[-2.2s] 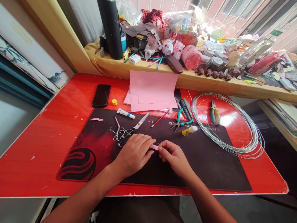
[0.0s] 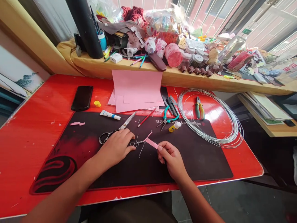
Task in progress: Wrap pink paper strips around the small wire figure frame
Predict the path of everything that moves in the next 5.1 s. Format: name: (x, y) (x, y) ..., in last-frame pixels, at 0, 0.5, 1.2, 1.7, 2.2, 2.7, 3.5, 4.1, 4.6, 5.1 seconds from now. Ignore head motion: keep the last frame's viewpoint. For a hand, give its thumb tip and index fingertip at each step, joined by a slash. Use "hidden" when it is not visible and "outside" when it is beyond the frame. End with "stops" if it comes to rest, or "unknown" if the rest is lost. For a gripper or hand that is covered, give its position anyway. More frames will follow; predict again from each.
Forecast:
pink paper strip: (152, 144) (145, 154) (145, 154) (143, 153) (145, 143) (148, 146) stops
small wire figure frame: (140, 142) (136, 137) (146, 147) (145, 146) (144, 140) stops
left hand: (135, 145)/(134, 142) (133, 139)/(132, 138) (146, 150)/(144, 154) (147, 150)/(143, 154) (147, 139)/(145, 142) (147, 140)/(148, 140) (145, 141)/(145, 141) stops
right hand: (157, 146)/(158, 151) (149, 153)/(153, 157) (151, 152)/(153, 156) (149, 147)/(150, 151) (149, 144)/(148, 145) (149, 144)/(151, 149) stops

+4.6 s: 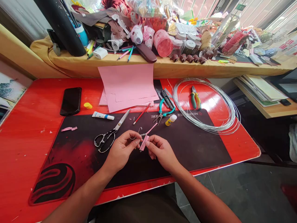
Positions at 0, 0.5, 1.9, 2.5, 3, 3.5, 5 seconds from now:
left hand: (141, 139)/(140, 139) (141, 139)/(140, 139) (143, 138)/(142, 137) (145, 144)/(145, 139) (150, 147)/(145, 142) (150, 144)/(143, 142) (149, 147)/(146, 145)

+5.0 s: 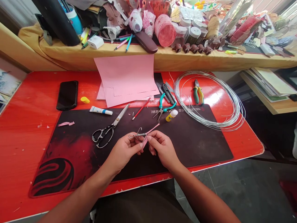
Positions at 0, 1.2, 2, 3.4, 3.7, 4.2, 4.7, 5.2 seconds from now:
pink paper strip: (144, 142) (146, 145) (144, 152) (143, 149) (141, 147) (135, 134) (137, 136) (139, 137)
small wire figure frame: (142, 134) (141, 137) (142, 143) (139, 141) (138, 141) (127, 132) (129, 134) (130, 136)
left hand: (148, 143)/(145, 141) (146, 148)/(145, 141) (145, 148)/(142, 148) (144, 144)/(139, 143) (142, 142)/(137, 141) (131, 129)/(127, 130) (133, 133)/(130, 132) (134, 133)/(134, 132)
right hand: (147, 136)/(148, 140) (146, 137)/(147, 140) (142, 149)/(144, 150) (140, 142)/(142, 147) (141, 139)/(141, 143) (141, 142)/(140, 143) (141, 140)/(143, 145) (142, 140)/(145, 144)

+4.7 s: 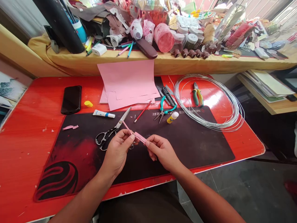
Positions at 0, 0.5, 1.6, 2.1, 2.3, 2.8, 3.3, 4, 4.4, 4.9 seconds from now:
pink paper strip: (140, 138) (142, 138) (143, 138) (144, 138) (144, 138) (142, 136) (144, 139) (144, 140) (146, 142) (147, 141)
small wire figure frame: (132, 136) (133, 138) (135, 138) (136, 139) (135, 139) (134, 137) (136, 143) (136, 144) (137, 145) (138, 146)
left hand: (136, 135)/(133, 134) (137, 135)/(137, 134) (139, 136)/(138, 135) (141, 137)/(139, 134) (141, 136)/(139, 134) (139, 134)/(136, 132) (142, 138)/(140, 136) (141, 139)/(141, 137) (142, 140)/(142, 138) (144, 140)/(142, 138)
right hand: (144, 141)/(146, 146) (145, 141)/(148, 146) (147, 139)/(147, 143) (147, 139)/(147, 143) (147, 139)/(147, 144) (149, 141)/(151, 139) (149, 143)/(147, 143) (150, 142)/(148, 142) stops

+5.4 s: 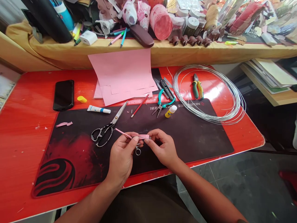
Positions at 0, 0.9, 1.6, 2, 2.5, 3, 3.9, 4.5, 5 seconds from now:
left hand: (140, 136)/(138, 134) (140, 135)/(138, 135) (140, 141)/(138, 138) (138, 138)/(136, 136) (137, 137)/(136, 136) (138, 140)/(137, 138) (144, 141)/(140, 136) stops

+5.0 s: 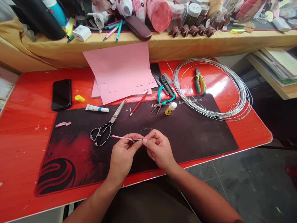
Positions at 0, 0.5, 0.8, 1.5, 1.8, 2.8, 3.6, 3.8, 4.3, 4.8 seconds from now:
small wire figure frame: (133, 141) (133, 141) (133, 141) (136, 143) (136, 144) (136, 144) (137, 146) (138, 147) (139, 148) (135, 147)
left hand: (143, 139)/(141, 136) (142, 139)/(141, 138) (142, 140)/(140, 138) (138, 142)/(137, 142) (139, 143)/(137, 142) (136, 142)/(135, 140) (136, 141)/(135, 141) (138, 141)/(136, 142) (139, 143)/(138, 144) (135, 140)/(133, 141)
right hand: (144, 138)/(148, 140) (143, 138)/(147, 141) (143, 139)/(147, 142) (143, 139)/(147, 142) (142, 139)/(147, 142) (142, 139)/(148, 142) (139, 141)/(144, 141) (138, 142)/(142, 143) (140, 141)/(144, 143) (143, 138)/(139, 140)

